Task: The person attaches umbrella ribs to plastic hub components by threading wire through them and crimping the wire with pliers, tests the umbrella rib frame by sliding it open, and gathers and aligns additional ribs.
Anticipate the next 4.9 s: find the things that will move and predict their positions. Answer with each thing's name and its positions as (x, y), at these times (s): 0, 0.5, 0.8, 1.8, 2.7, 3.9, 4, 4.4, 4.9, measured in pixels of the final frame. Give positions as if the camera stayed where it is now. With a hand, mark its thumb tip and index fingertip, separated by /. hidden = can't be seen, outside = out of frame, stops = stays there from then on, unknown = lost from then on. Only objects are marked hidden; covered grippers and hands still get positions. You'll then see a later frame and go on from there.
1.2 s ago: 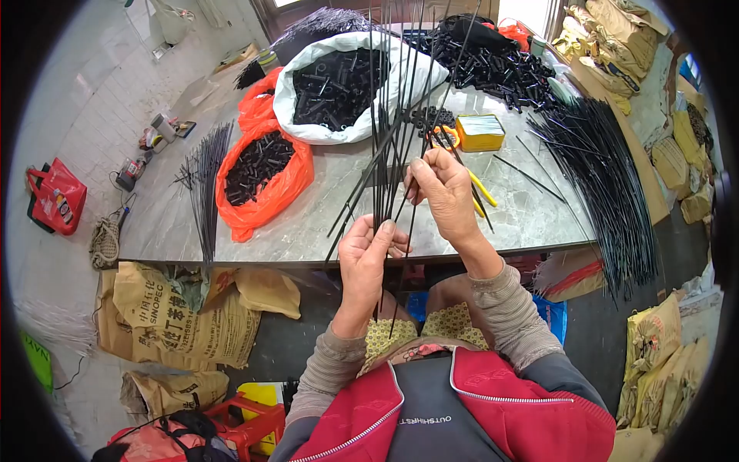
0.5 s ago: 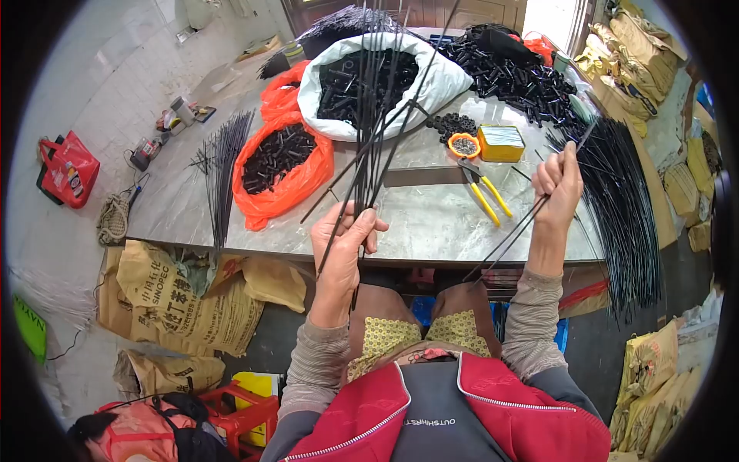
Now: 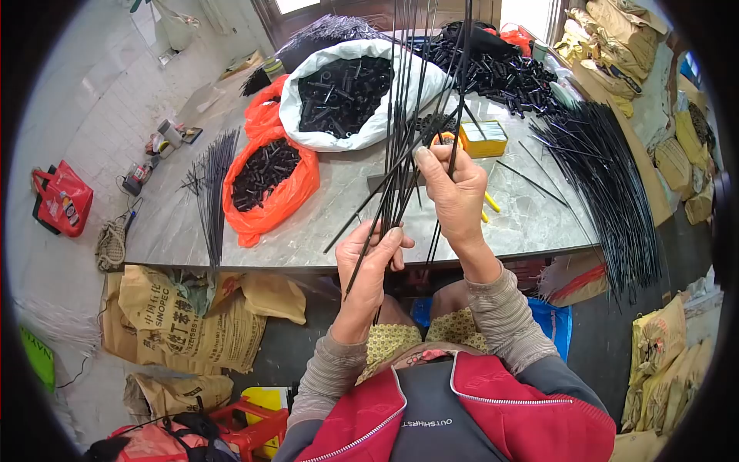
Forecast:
bundle of black umbrella ribs: (457, 127) (586, 110) (496, 124) (547, 145) (467, 126) (471, 140) (482, 149) (475, 118) (393, 165)
small bunch of thin black umbrella ribs: (398, 144) (353, 144) (371, 146) (362, 139) (426, 150) (192, 198) hidden hidden hidden
left hand: (398, 229)/(400, 225) (356, 219)/(361, 220) (377, 223)/(384, 220) (357, 220)/(366, 221) (407, 239)/(416, 238) (196, 226)/(196, 226) (197, 217)/(195, 217) (362, 204)/(368, 190) (385, 230)/(390, 241)
right hand: (424, 153)/(423, 156) (570, 120)/(561, 134) (467, 140)/(475, 157) (533, 129)/(527, 144) (447, 160)/(446, 179) (477, 132)/(464, 135) (480, 133)/(468, 137) (454, 139)/(437, 132) (379, 301)/(389, 286)

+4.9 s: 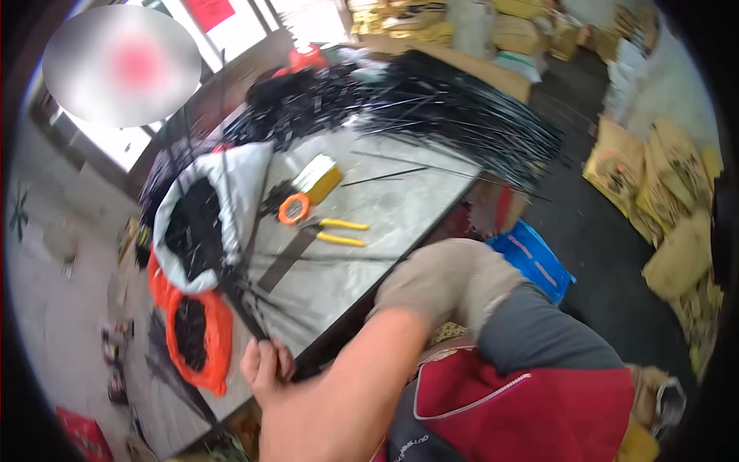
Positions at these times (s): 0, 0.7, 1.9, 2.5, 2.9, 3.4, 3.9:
bundle of black umbrella ribs: (231, 289) (171, 314) hidden (156, 324) (160, 330) (170, 329) (183, 311)
left hand: (261, 337)/(273, 340) (223, 367)/(235, 371) unknown
right hand: (277, 396)/(274, 383) (277, 358)/(283, 353) (275, 384)/(280, 381) (270, 402)/(276, 401) (266, 417)/(271, 414) (263, 434)/(270, 433) outside

